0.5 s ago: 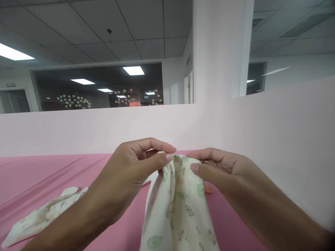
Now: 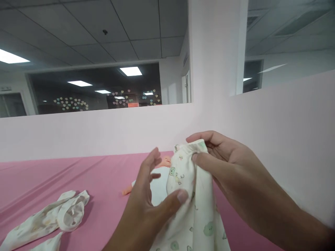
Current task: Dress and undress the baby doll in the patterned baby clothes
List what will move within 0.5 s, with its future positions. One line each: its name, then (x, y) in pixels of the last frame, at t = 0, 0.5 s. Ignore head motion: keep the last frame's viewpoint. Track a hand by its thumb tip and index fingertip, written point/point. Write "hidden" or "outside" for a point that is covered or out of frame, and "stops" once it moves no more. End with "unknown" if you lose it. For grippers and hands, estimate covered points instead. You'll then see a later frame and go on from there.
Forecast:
left hand: (181, 182)/(158, 150) (177, 162)/(174, 163)
right hand: (192, 153)/(184, 139) (193, 149)/(184, 147)

